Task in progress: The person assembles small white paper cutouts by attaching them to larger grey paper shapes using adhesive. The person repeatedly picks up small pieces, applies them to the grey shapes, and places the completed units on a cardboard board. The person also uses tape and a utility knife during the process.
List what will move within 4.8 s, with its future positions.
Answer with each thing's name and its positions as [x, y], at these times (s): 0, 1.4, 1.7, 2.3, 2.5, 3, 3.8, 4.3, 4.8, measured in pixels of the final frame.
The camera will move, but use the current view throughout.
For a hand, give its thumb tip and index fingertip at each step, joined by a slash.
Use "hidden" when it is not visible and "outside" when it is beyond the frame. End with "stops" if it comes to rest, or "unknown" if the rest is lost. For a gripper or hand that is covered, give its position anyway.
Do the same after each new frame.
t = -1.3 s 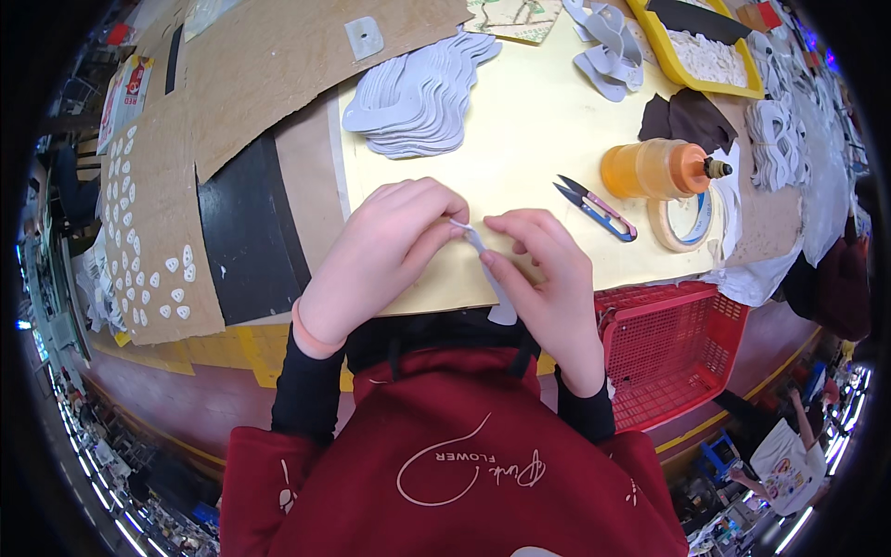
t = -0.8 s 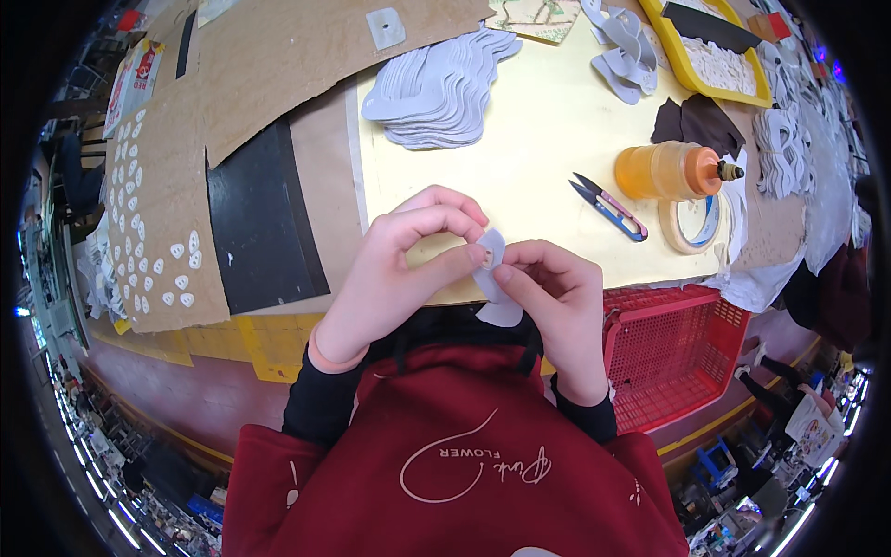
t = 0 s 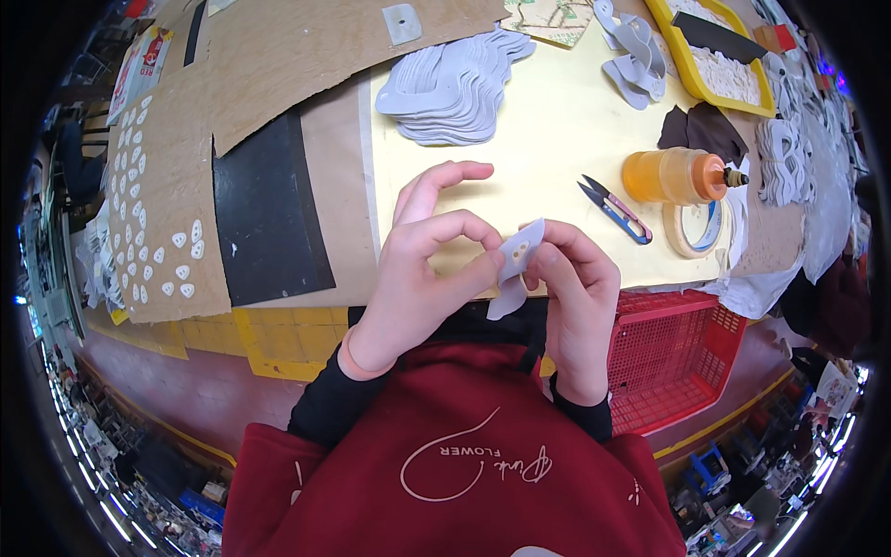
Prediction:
grey cutout shape: [512, 274] [509, 282] [505, 284] [503, 279] [501, 282] [490, 286] [512, 287] [504, 284] [498, 279]
left hand: [496, 263]/[494, 255] [500, 293]/[497, 287] [491, 293]/[479, 292] [487, 287]/[486, 286] [493, 290]/[475, 287] [474, 295]/[458, 290] [496, 310]/[482, 302] [488, 277]/[483, 277] [493, 267]/[487, 273]
right hand: [537, 244]/[526, 239] [525, 262]/[524, 265] [513, 265]/[519, 272] [514, 257]/[518, 264] [513, 264]/[520, 273] [515, 270]/[512, 264] [515, 277]/[525, 282] [516, 266]/[514, 264] [494, 274]/[507, 247]

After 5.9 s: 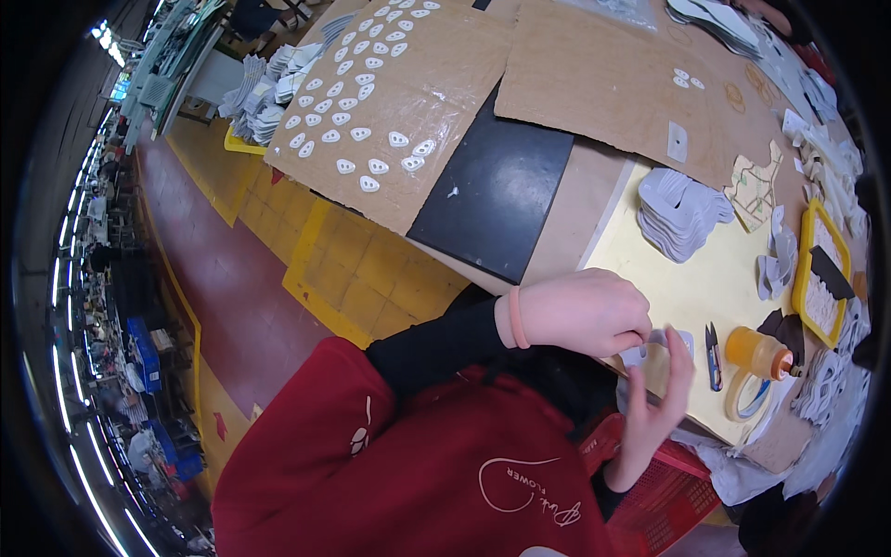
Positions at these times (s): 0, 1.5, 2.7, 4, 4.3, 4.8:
small white cutout piece: [398, 139] [398, 139] [398, 139] [402, 144] [386, 135] [442, 148]
left hand: [631, 342]/[630, 335] [419, 191]/[402, 157] [413, 192]/[394, 152] [402, 164]/[394, 151] [383, 136]/[380, 140] [446, 157]/[440, 139]
right hand: [634, 370]/[666, 339] [667, 366]/[674, 357] [649, 367]/[653, 357] [646, 361]/[651, 352] [641, 365]/[647, 355] [639, 362]/[650, 348]

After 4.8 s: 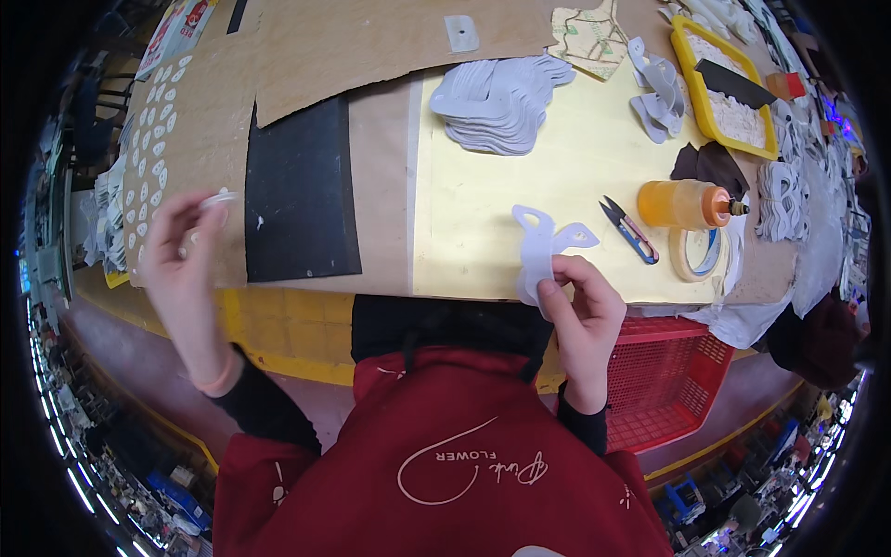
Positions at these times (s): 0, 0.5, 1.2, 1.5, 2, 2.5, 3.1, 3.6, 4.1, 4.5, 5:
grey cutout shape: [539, 256] [572, 269] [562, 261] [570, 264] [567, 263] [569, 271] [526, 274] [504, 243] stops
small white cutout piece: [220, 198] [489, 230] [481, 233] [465, 232] [473, 221] [469, 221] [485, 222] stops
left hand: [227, 203]/[217, 189] [491, 236]/[487, 224] [477, 246]/[469, 242] [465, 241]/[461, 232] [477, 230]/[477, 199] [451, 230]/[464, 207] [473, 250]/[467, 225] [466, 227]/[470, 209] [472, 224]/[467, 210] [470, 223]/[467, 207] [465, 227]/[466, 196]
right hand: [538, 281]/[541, 261] [568, 294]/[572, 270] [559, 280]/[562, 262] [563, 285]/[565, 264] [561, 284]/[563, 262] [574, 283]/[569, 266] [524, 281]/[523, 279] [506, 245]/[519, 253] stops

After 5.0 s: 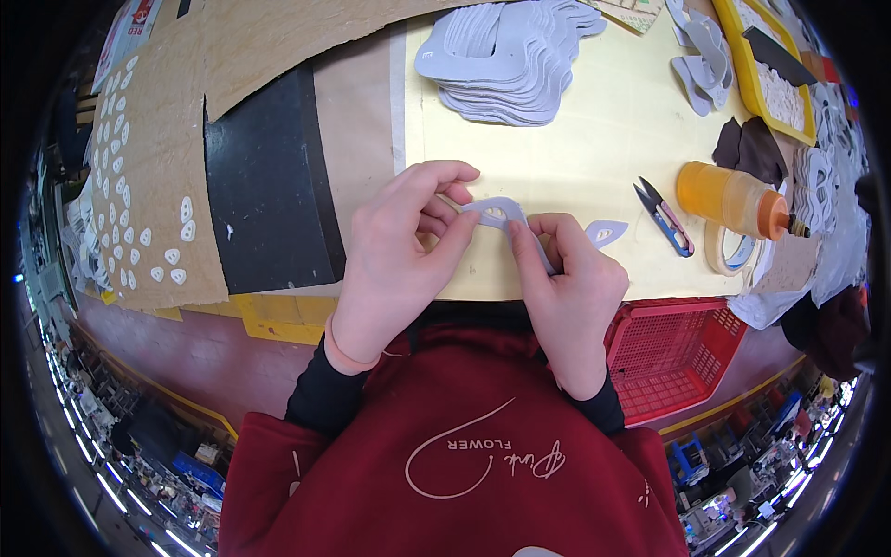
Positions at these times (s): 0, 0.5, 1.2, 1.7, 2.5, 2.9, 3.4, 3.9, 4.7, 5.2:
grey cutout shape: [519, 227] [519, 226] [516, 223] [519, 223] [594, 244] [600, 235] stops
small white cutout piece: [494, 213] [494, 213] [494, 213] [494, 213] [501, 225] [493, 214] [469, 196] [469, 204] [479, 218] [479, 218]
roll of masking tape: [732, 248] [732, 248] [732, 248] [732, 248] [732, 248] [732, 248] [732, 248] [732, 248] [732, 248] [754, 241]
left hand: [470, 213]/[469, 176] [468, 209]/[470, 168] [470, 207]/[472, 170] [475, 219]/[487, 192] [478, 233]/[479, 220] [466, 220]/[454, 218] [453, 205]/[435, 202] [444, 206]/[437, 197] [427, 210]/[426, 186] [457, 228]/[461, 218]
right hand: [515, 226]/[533, 236] [515, 226]/[531, 238] [514, 224]/[531, 238] [520, 228]/[534, 239] [593, 235]/[607, 228] [728, 246]/[739, 237] [739, 277]/[749, 267] [744, 217]/[752, 200] [730, 209]/[736, 188] [725, 249]/[737, 244]

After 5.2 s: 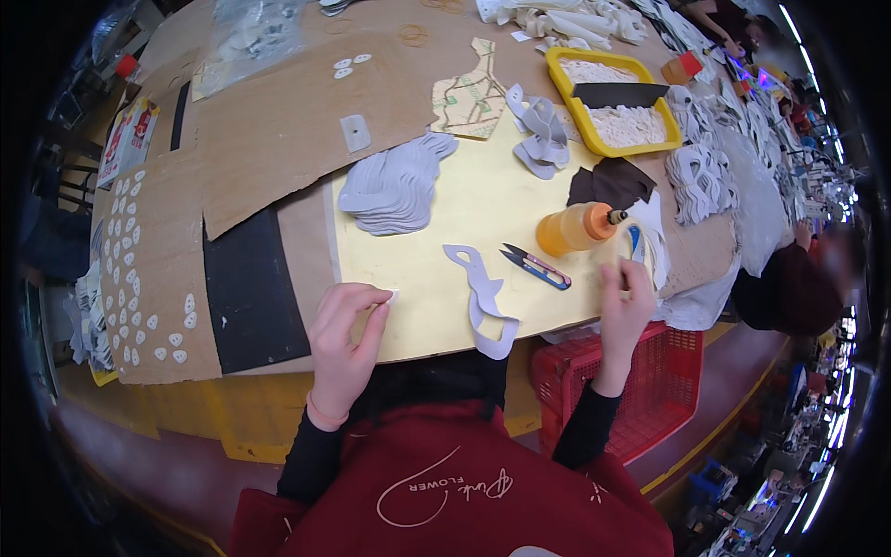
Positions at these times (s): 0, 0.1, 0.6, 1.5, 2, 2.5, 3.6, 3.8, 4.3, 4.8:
roll of masking tape: [625, 251] [668, 272] [502, 351] [467, 316] [462, 327] [461, 331] [467, 320] [466, 323] stops
left hand: [381, 308]/[381, 300] [391, 314]/[391, 303] [463, 345]/[478, 299] [429, 334]/[432, 316] [428, 331]/[426, 321] [426, 328]/[429, 319] [411, 325]/[407, 312] [426, 330]/[430, 309] [430, 323]/[425, 314] [423, 334]/[421, 320]
right hand: [614, 272]/[624, 263] [659, 295]/[661, 289] [579, 364]/[519, 355] [449, 378]/[445, 331] [448, 384]/[442, 339] [445, 391]/[443, 347] [453, 383]/[453, 334] [458, 383]/[453, 335] [458, 381]/[448, 337] [456, 380]/[443, 338]

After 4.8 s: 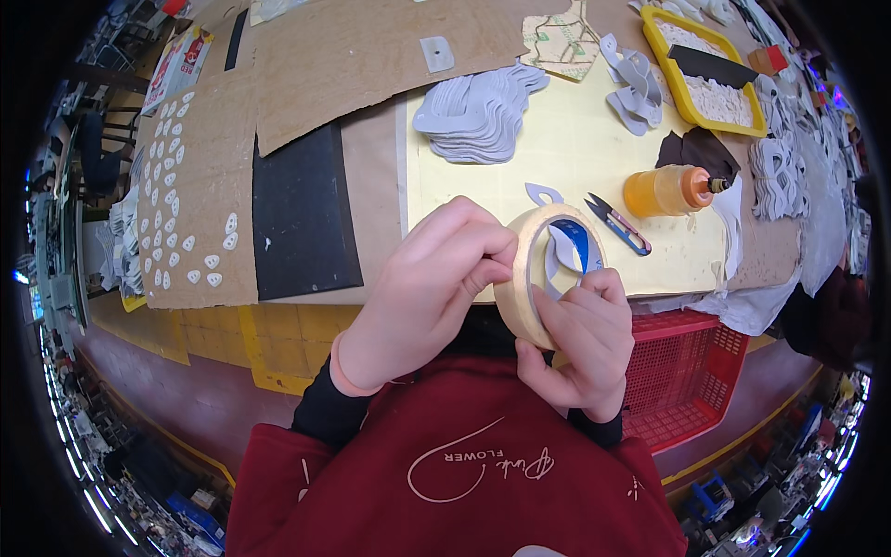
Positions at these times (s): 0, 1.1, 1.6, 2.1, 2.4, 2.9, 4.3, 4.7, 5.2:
roll of masking tape: [551, 273] [542, 278] [768, 294] [699, 255] stops
small piece of masking tape: hidden [549, 323] [401, 218] [495, 269] [508, 286] [510, 304] [499, 298] [476, 309] hidden
left hand: [497, 276]/[498, 259] [520, 328]/[531, 316] [382, 224]/[397, 232] [479, 271]/[483, 258] [495, 293]/[498, 274] [497, 309]/[488, 255] [482, 313]/[486, 296] [469, 319]/[468, 307] [461, 286]/[460, 254]
right hand: [522, 335]/[520, 284] [543, 336]/[542, 310] [752, 315]/[751, 297] [597, 296]/[607, 265] [503, 299]/[508, 271] [519, 307]/[515, 296] [489, 313]/[501, 292] [481, 338]/[477, 298] [500, 278]/[504, 272]

